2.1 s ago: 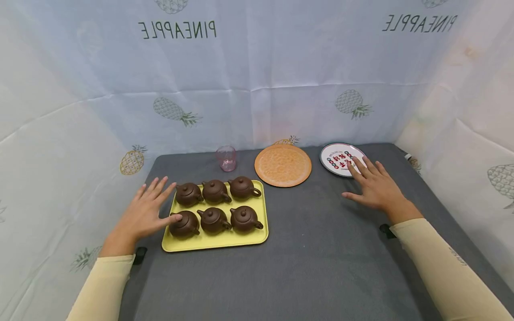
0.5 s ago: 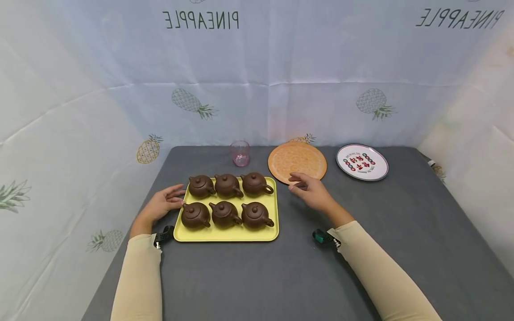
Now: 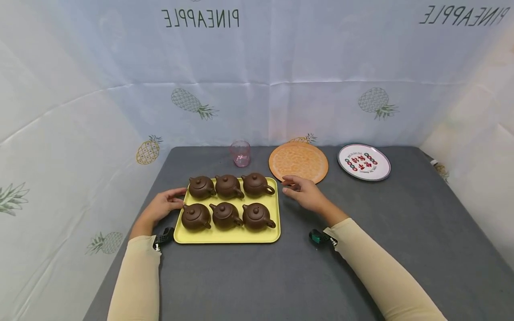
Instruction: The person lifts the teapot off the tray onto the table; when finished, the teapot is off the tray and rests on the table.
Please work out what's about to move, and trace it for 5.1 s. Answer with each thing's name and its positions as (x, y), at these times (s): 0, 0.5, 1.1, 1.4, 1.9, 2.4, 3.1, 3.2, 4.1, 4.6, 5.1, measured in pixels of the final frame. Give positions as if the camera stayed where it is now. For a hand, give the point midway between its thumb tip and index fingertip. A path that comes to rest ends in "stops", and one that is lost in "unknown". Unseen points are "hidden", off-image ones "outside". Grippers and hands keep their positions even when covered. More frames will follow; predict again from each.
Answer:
brown clay teapot: (255, 185) (255, 185) (255, 185) (255, 184) (255, 184) (256, 183) (272, 180) (275, 182) (303, 194) (308, 198) (308, 198)
right hand: (283, 184) (279, 183) (270, 186) (267, 189) (267, 191) (269, 189) (287, 187) (291, 188) (321, 202) (325, 205) (325, 206)

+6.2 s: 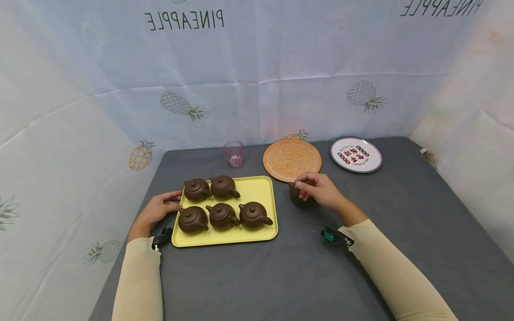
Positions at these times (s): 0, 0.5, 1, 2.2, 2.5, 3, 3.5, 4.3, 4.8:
brown clay teapot: (253, 215) (253, 215) (253, 215) (253, 215) (252, 215) (253, 213) (263, 203) (297, 189) (322, 180)
right hand: (297, 186) (278, 206) (270, 218) (265, 222) (266, 221) (268, 217) (278, 207) (316, 192) (343, 184)

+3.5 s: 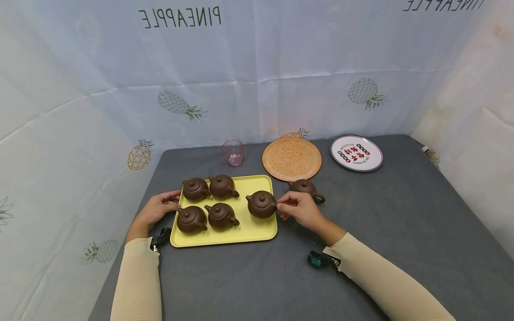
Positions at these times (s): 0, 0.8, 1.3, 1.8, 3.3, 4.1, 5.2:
brown clay teapot: (262, 204) (296, 189) (321, 181) (335, 184) (335, 190) stops
right hand: (277, 208) (315, 192) (343, 184) (356, 187) (355, 193) (356, 191) (279, 195)

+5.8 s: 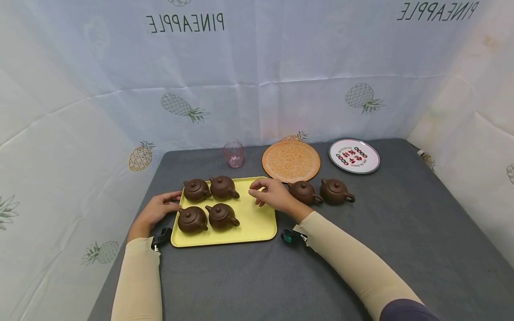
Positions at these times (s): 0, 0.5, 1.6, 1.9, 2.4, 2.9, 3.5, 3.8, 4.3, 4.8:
brown clay teapot: (222, 187) (222, 187) (223, 186) (225, 186) (238, 186) (259, 180) (287, 177) (304, 174) (332, 172) (353, 173)
right hand: (248, 192) (232, 194) (233, 194) (236, 194) (252, 193) (274, 187) (304, 185) (322, 183) (353, 182) (373, 184)

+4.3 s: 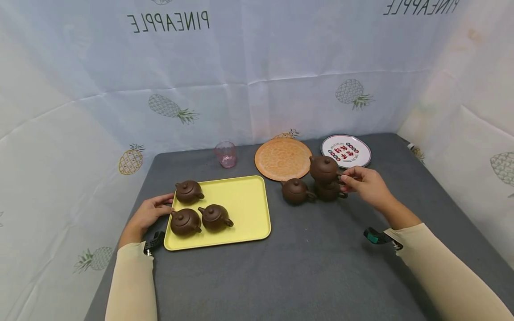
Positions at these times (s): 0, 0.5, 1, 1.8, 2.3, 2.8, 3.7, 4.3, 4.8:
brown clay teapot: (324, 169) (344, 169) (352, 178) (356, 184) stops
right hand: (344, 178) (364, 180) (372, 188) (376, 193) (379, 191) (345, 184) (256, 208) (229, 221) (223, 225)

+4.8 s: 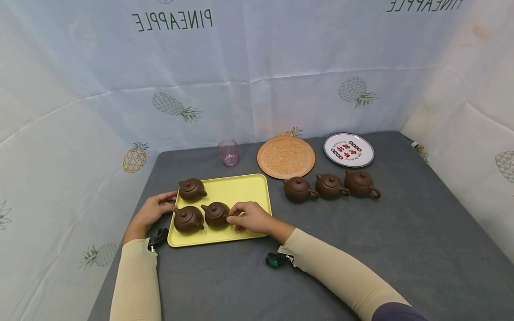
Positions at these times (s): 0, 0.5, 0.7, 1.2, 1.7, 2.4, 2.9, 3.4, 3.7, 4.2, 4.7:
brown clay teapot: (217, 215) (216, 215) (215, 216) (228, 209) (253, 203) (294, 205) (301, 216) (302, 218) (302, 219) (302, 219) hidden
right hand: (226, 222) (227, 223) (228, 223) (242, 215) (270, 209) (313, 213) (322, 223) (321, 226) (322, 222) (300, 209) (258, 207)

